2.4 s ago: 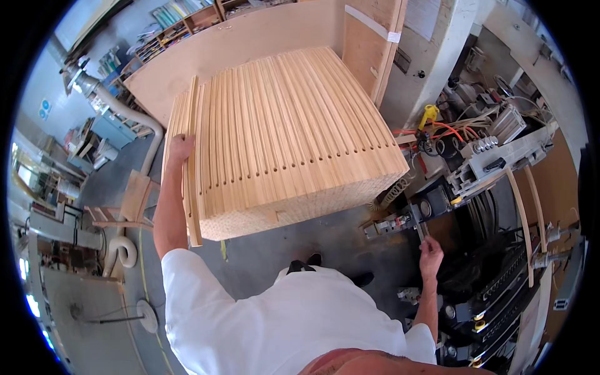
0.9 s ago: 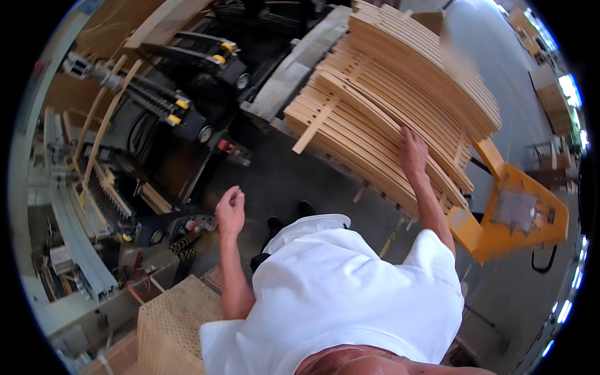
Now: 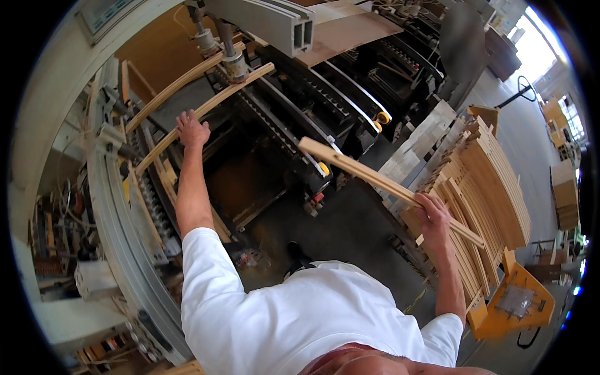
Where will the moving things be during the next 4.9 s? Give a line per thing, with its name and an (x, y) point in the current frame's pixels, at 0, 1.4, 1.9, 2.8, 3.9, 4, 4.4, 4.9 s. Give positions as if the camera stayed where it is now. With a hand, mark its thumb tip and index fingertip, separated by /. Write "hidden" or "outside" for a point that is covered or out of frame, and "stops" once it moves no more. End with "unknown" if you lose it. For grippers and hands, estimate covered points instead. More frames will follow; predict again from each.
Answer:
curved wooden slat: (199, 112) (280, 284) (281, 308) outside hidden hidden hidden hidden
curved wooden slat: (403, 192) (196, 114) (199, 111) (193, 117) stops
curved wooden slat: hidden hidden hidden hidden hidden hidden (467, 231) (464, 200)
left hand: (205, 123)/(190, 110) (289, 282)/(278, 280) (290, 307)/(280, 308) outside outside (278, 367)/(268, 359) (349, 281)/(343, 275) (307, 231)/(301, 225)
right hand: (418, 209)/(418, 198) (200, 113)/(196, 113) (198, 112)/(196, 112) (222, 253)/(215, 251) (387, 237)/(384, 228) (398, 232)/(397, 223) (470, 230)/(474, 223) (473, 219)/(476, 208)

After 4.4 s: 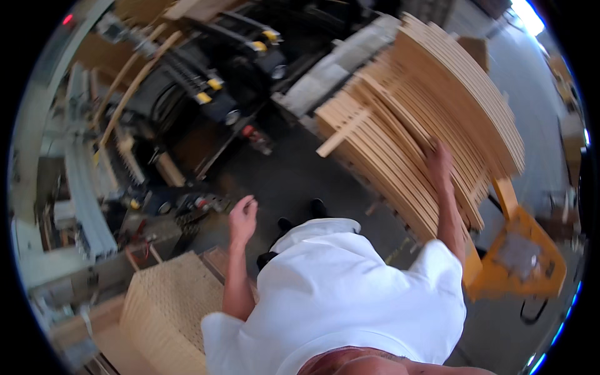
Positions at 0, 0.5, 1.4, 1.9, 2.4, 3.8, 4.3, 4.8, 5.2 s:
curved wooden slat: (131, 89) (131, 89) (138, 99) (170, 158) (174, 179) (211, 373) outside outside hidden
curved wooden slat: (427, 150) (405, 105) (198, 79) (91, 105) (95, 97) (84, 182) stops
left hand: (253, 203)/(251, 198) (208, 155)/(206, 152) (153, 98)/(148, 93) (192, 147)/(189, 143) (189, 187)/(184, 187) (211, 365)/(216, 363) outside outside outside
right hand: (427, 147)/(430, 137) (414, 124)/(415, 109) (204, 85)/(197, 74) (142, 98)/(136, 97) (138, 92)/(134, 92) (118, 130)/(115, 125) (178, 215)/(174, 214) (228, 189)/(226, 185) (224, 185)/(220, 182)

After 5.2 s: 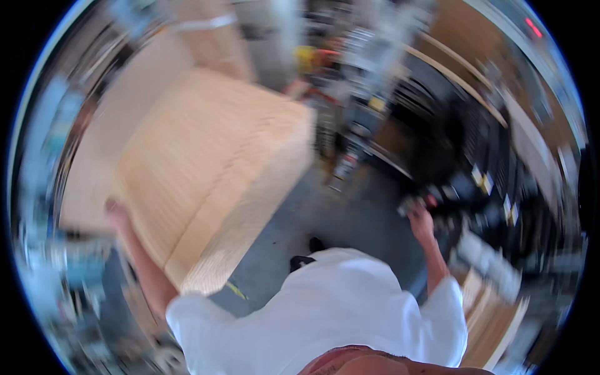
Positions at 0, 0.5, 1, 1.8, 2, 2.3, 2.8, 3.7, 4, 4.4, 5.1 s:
curved wooden slat: (461, 82) (461, 82) (461, 82) (482, 89) (488, 98) (488, 100) (470, 140) (415, 156) (371, 174) (159, 206) (139, 216)
curved wooden slat: hidden (444, 359) (447, 350) (501, 214) (503, 175) (488, 130) (469, 95) stops
left hand: (117, 204)/(112, 201) (391, 213)/(391, 209) (436, 210)/(437, 205) (464, 102)/(467, 91) (461, 126)/(462, 120) (452, 173)/(453, 166) (425, 178)/(422, 169) (391, 183)/(382, 171) (358, 205)/(342, 191) (175, 227)/(175, 225) (136, 207)/(139, 216)
right hand: (411, 212)/(411, 206) (458, 306)/(466, 303) (436, 353)/(444, 351) (492, 232)/(500, 224) (499, 191)/(503, 181) (482, 132)/(482, 124) (462, 95)/(462, 91) (459, 92)/(459, 88) (459, 91)/(461, 85) (434, 91)/(434, 85) (391, 184)/(392, 179)

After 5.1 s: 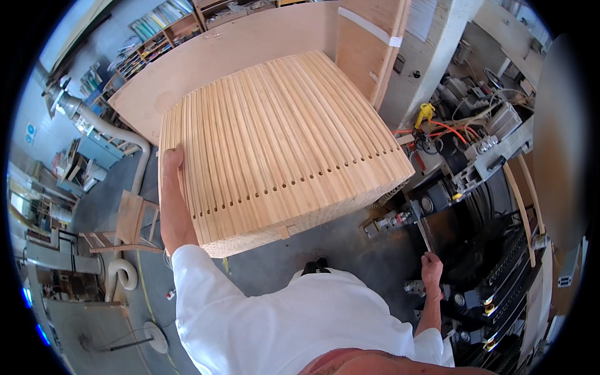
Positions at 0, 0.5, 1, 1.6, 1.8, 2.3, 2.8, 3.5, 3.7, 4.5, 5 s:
curved wooden slat: (523, 211) (523, 211) (523, 211) (523, 211) (523, 211) (506, 224) (466, 256) (414, 251) (410, 253) (292, 240) (164, 181)
curved wooden slat: hidden outside outside outside (465, 373) (523, 285) (524, 221) (522, 209) stops
left hand: (181, 145)/(178, 154) (257, 90)/(250, 80) (425, 280)/(430, 274) (489, 232)/(494, 221) (507, 216)/(515, 204) (500, 236)/(504, 231) (461, 270)/(463, 264) (408, 259)/(405, 250) (404, 261)/(400, 251) (269, 281)/(261, 267) (164, 175)/(163, 180)
right hand: (425, 257)/(427, 254) (442, 302)/(448, 298) outside outside outside (504, 304)/(511, 298) (513, 216)/(514, 208) (516, 205)/(516, 199) (515, 204)/(515, 199) (508, 196)/(511, 192) (427, 239)/(426, 236)

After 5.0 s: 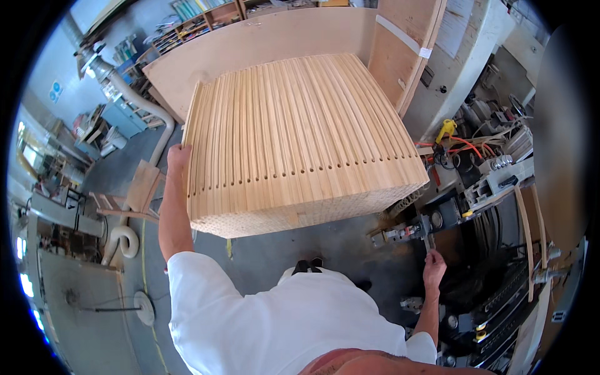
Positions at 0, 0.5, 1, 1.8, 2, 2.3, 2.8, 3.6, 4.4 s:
curved wooden slat: (187, 150) (195, 130) hidden hidden hidden hidden hidden hidden hidden
left hand: (189, 145)/(187, 150) (208, 123)/(206, 125) (238, 126)/(235, 129) (437, 208)/(441, 204) (401, 364)/(408, 357) outside outside outside outside
right hand: (431, 254)/(431, 251) (400, 302)/(403, 300) (368, 320)/(369, 320) outside outside outside outside outside outside

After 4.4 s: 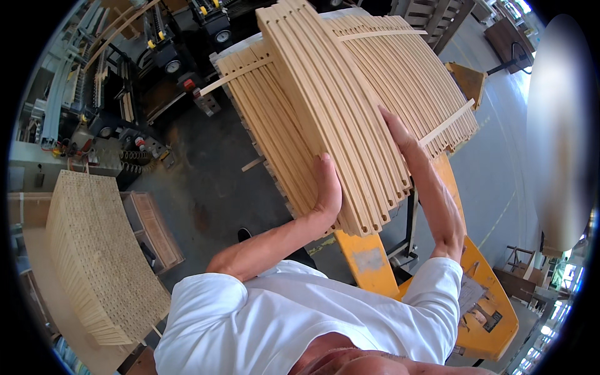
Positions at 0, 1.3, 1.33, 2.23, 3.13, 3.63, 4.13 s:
bundle of curved wooden slats: (337, 117) (314, 118) (314, 117) (317, 118) (304, 119) (298, 106) (298, 106)
curved wooden slat: hidden hidden hidden hidden hidden (262, 114) (192, 60)
left hand: (324, 158)/(338, 151) (292, 123)/(294, 97) (292, 124)/(294, 98) (284, 134)/(289, 105) (268, 141)/(270, 101) (167, 124)/(168, 109) (127, 66)/(127, 68)
right hand: (378, 103)/(361, 110) (384, 216)/(372, 207) (384, 217)/(372, 208) (374, 230)/(363, 228) (357, 253)/(362, 252) (250, 123)/(255, 111) (192, 81)/(192, 64)

